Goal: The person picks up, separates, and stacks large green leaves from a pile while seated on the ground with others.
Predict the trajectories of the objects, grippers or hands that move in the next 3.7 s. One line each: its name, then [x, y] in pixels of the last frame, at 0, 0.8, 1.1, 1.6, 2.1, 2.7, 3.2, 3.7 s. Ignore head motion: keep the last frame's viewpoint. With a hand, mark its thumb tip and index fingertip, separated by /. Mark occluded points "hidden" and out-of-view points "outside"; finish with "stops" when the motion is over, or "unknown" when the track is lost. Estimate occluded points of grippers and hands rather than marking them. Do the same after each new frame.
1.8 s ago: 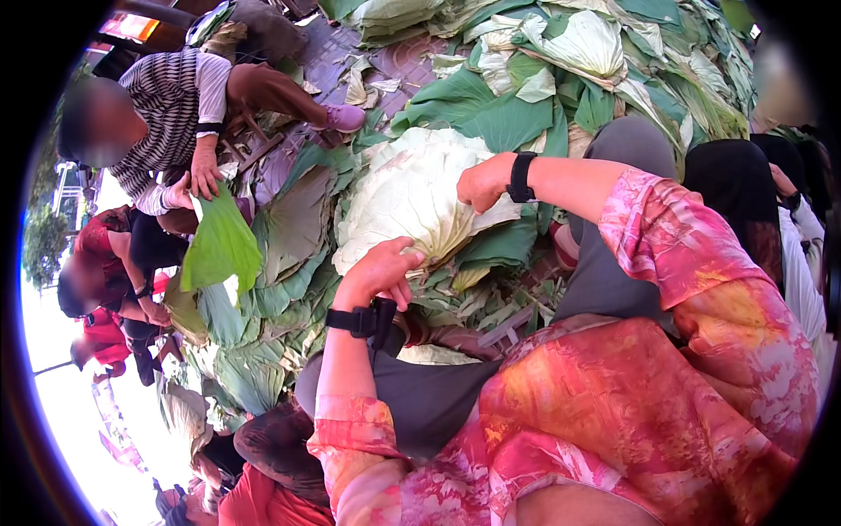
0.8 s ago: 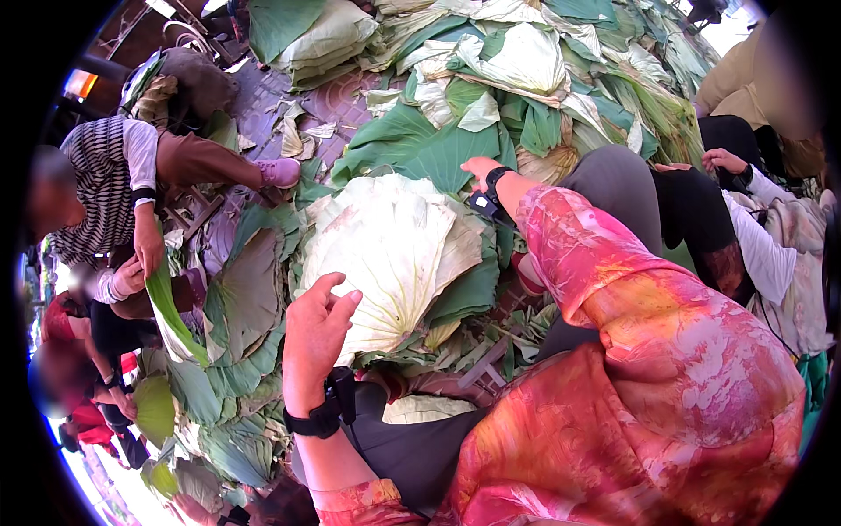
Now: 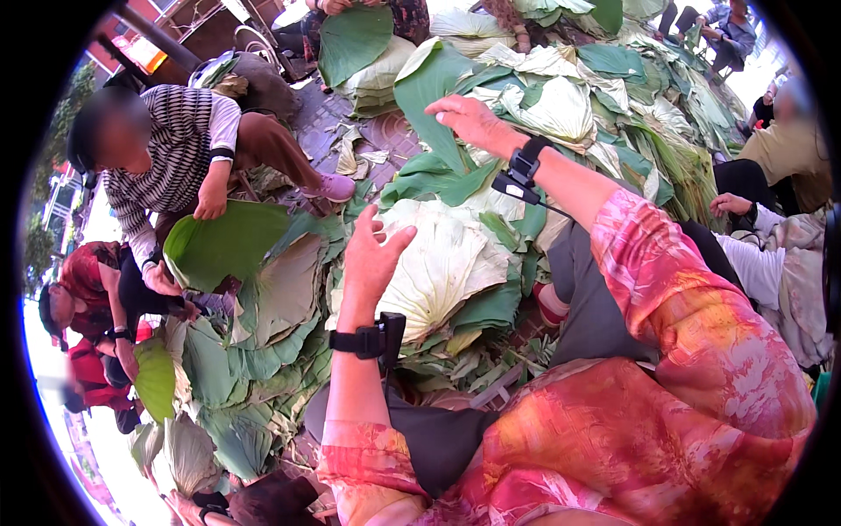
folded green lotus leaf with pale underside: [428, 103] [292, 219] [288, 242] [244, 502] [405, 472] [414, 449] [431, 403] [431, 403]
left hand: [412, 231]/[372, 208] [312, 249]/[304, 232] [272, 279]/[250, 261] [290, 516]/[265, 507] [393, 516]/[391, 514] [261, 276]/[267, 256] [329, 241]/[337, 234] [339, 242]/[346, 236]
right hand: [441, 117]/[430, 113] [393, 179]/[385, 184] [397, 169]/[393, 162] [413, 190]/[405, 193] [428, 191]/[424, 194] [521, 118]/[521, 117] [523, 207]/[526, 200] [520, 199]/[523, 199]

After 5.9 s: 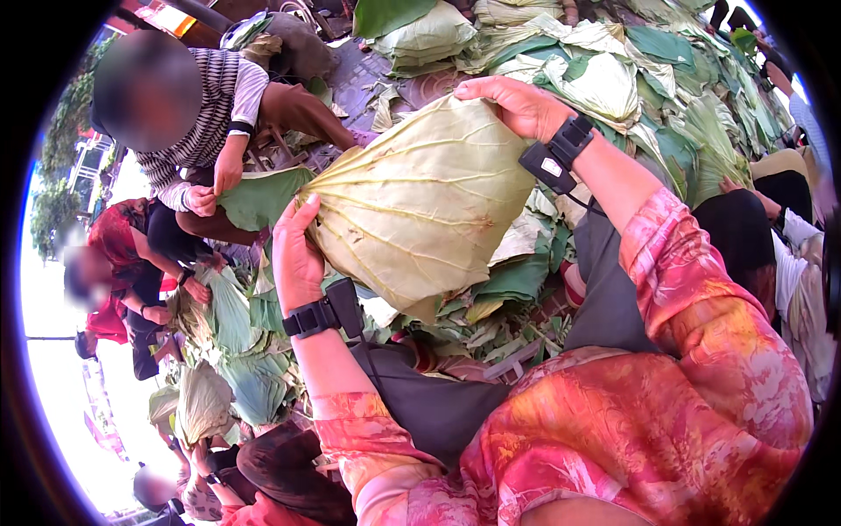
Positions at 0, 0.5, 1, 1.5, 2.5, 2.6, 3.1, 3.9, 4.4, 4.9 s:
large pale wrinkled lotus leaf: [418, 204] [395, 217] [342, 169] [356, 158] [377, 134] [380, 143] [378, 157] [361, 170] [316, 216] [239, 426]
left hand: [312, 195]/[316, 183] [303, 202]/[314, 186] [304, 205]/[293, 187] [339, 200]/[328, 180] [396, 209]/[371, 169] [393, 206]/[365, 170] [354, 202]/[340, 183] [320, 201]/[307, 189] [262, 232]/[250, 217] [218, 479]/[196, 462]
right hand: [460, 91]/[457, 95] [450, 109]/[439, 128] [437, 128]/[436, 153] [453, 105]/[464, 99] [422, 139]/[410, 142] [428, 144]/[420, 146] [445, 111]/[439, 108] [462, 141]/[466, 143] [454, 145]/[456, 140] [451, 153]/[453, 153]

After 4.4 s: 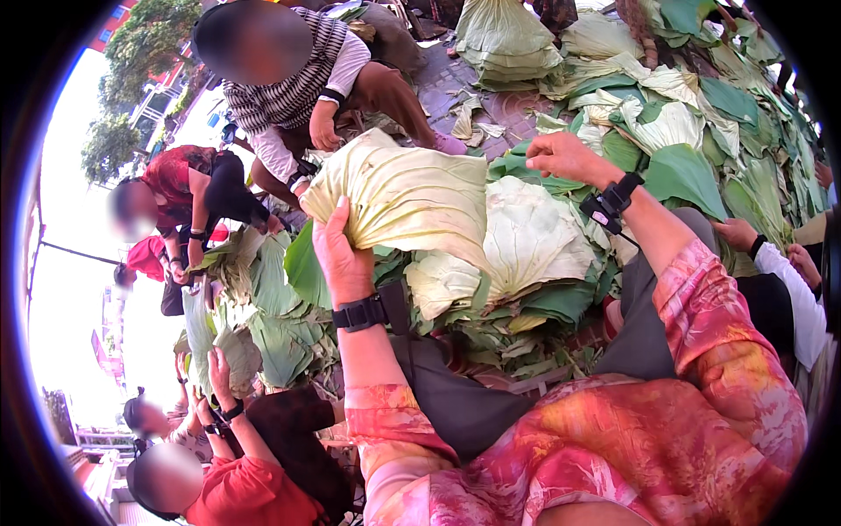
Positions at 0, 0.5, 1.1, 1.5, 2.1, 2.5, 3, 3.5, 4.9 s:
large pale wrinkled lotus leaf: [401, 197] [271, 373] [296, 449] [416, 446] [423, 425] [416, 448] hidden hidden hidden
left hand: [342, 201]/[332, 185] [226, 420]/[209, 399] [226, 473]/[201, 450] [376, 460]/[364, 445] [398, 467]/[383, 462] [345, 375]/[338, 361] [446, 192]/[451, 180] [441, 208]/[446, 199] [446, 218]/[448, 208]
right hand: [530, 163]/[531, 159] [526, 170]/[527, 171] [522, 184]/[525, 183] [522, 194]/[525, 192] [527, 201]/[531, 201] [554, 140]/[555, 143] [609, 178]/[613, 186] [582, 215]/[587, 220] [620, 210]/[628, 197]

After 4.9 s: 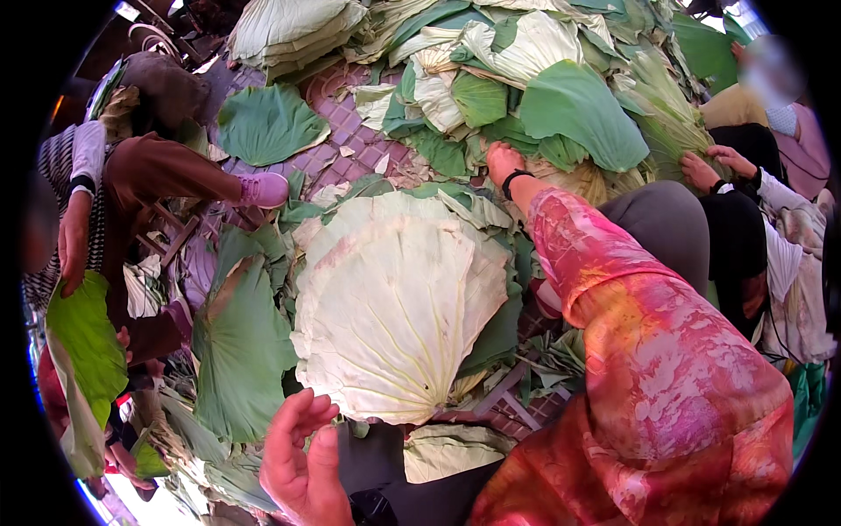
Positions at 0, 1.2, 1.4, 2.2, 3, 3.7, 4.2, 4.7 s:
half-browned green lotus leaf: hidden [479, 142] [479, 158] [502, 266] [509, 261] [554, 323] outside [420, 495]
left hand: [322, 428]/[309, 398] [338, 385]/[325, 358] [334, 381]/[323, 355] [334, 352]/[324, 331] [321, 358]/[312, 338] [320, 351]/[312, 332] [379, 339]/[309, 289] [319, 359]/[306, 322]
right hand: [496, 163]/[500, 143] [480, 161]/[479, 151] [480, 137]/[477, 124] [578, 98]/[579, 104] [490, 191]/[491, 188] [485, 159]/[488, 152] [333, 329]/[302, 321] [327, 312]/[292, 261]

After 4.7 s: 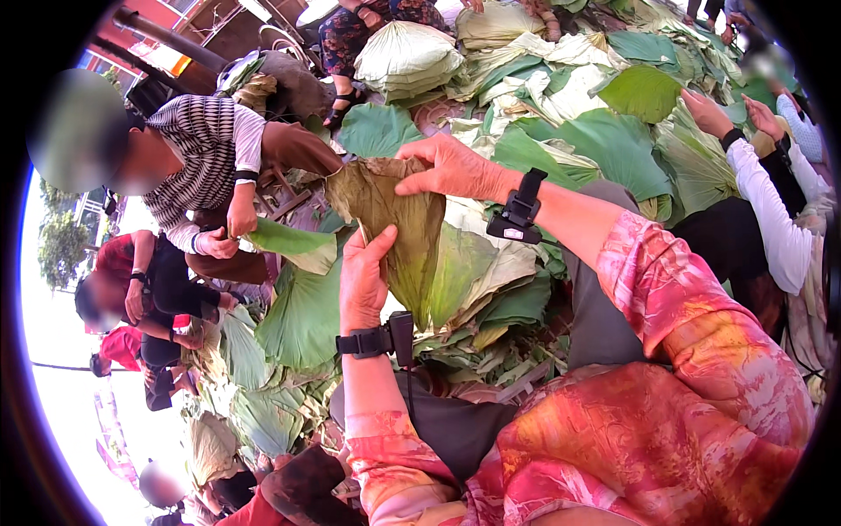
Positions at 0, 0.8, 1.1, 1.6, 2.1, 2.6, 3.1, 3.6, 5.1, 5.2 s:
half-browned green lotus leaf: [410, 237] [400, 212] [398, 202] [370, 246] [337, 329] [320, 370] [318, 376] [365, 310] [434, 264] [439, 265]
left hand: [388, 230]/[388, 211] [371, 218]/[371, 213] [391, 250]/[389, 240] [307, 249]/[303, 245] [338, 246]/[336, 247] [359, 231]/[359, 235] [357, 232]/[356, 234] [356, 217]/[359, 220] stops
right hand: [403, 191]/[393, 168] [419, 124]/[413, 135] [440, 97]/[426, 101] [444, 124]/[438, 120] [399, 219]/[403, 220] [403, 192]/[413, 196] [399, 197]/[404, 198] [410, 168]/[412, 183] [428, 173]/[438, 172] [438, 165]/[447, 165]

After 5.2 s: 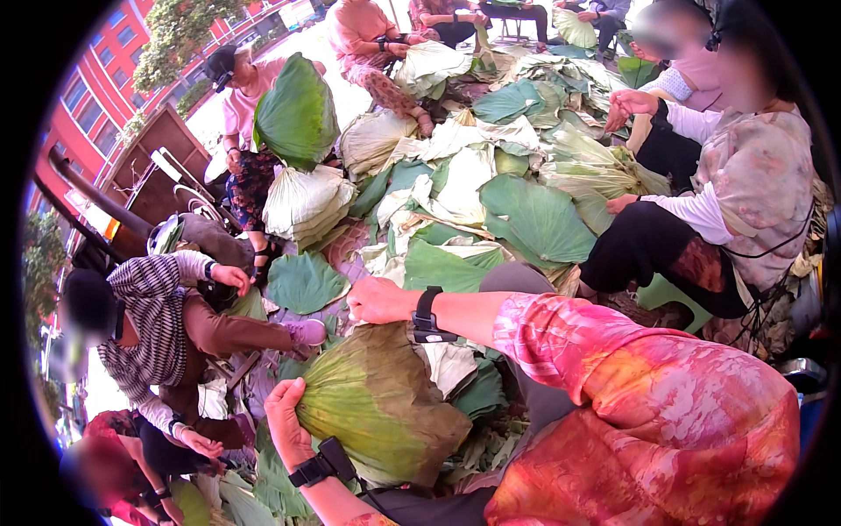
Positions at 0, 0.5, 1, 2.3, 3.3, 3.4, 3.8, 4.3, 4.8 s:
half-browned green lotus leaf: [376, 402] [380, 405] [391, 406] [391, 411] [402, 410] [403, 410] [400, 408] [398, 416] [395, 407]
left hand: [299, 380]/[300, 383] [302, 380]/[302, 381] [330, 379]/[324, 373] [340, 373]/[341, 378] [352, 369]/[355, 370] [352, 369]/[355, 369] [346, 373]/[348, 374] [341, 377]/[344, 378] [337, 375]/[338, 377]
right hand: [353, 310]/[361, 306] [353, 354]/[361, 347] [341, 351]/[344, 352] [342, 345]/[354, 352] [350, 348]/[359, 346] [352, 345]/[360, 343] [357, 315]/[365, 318] [350, 330]/[367, 334] [359, 336]/[376, 328]

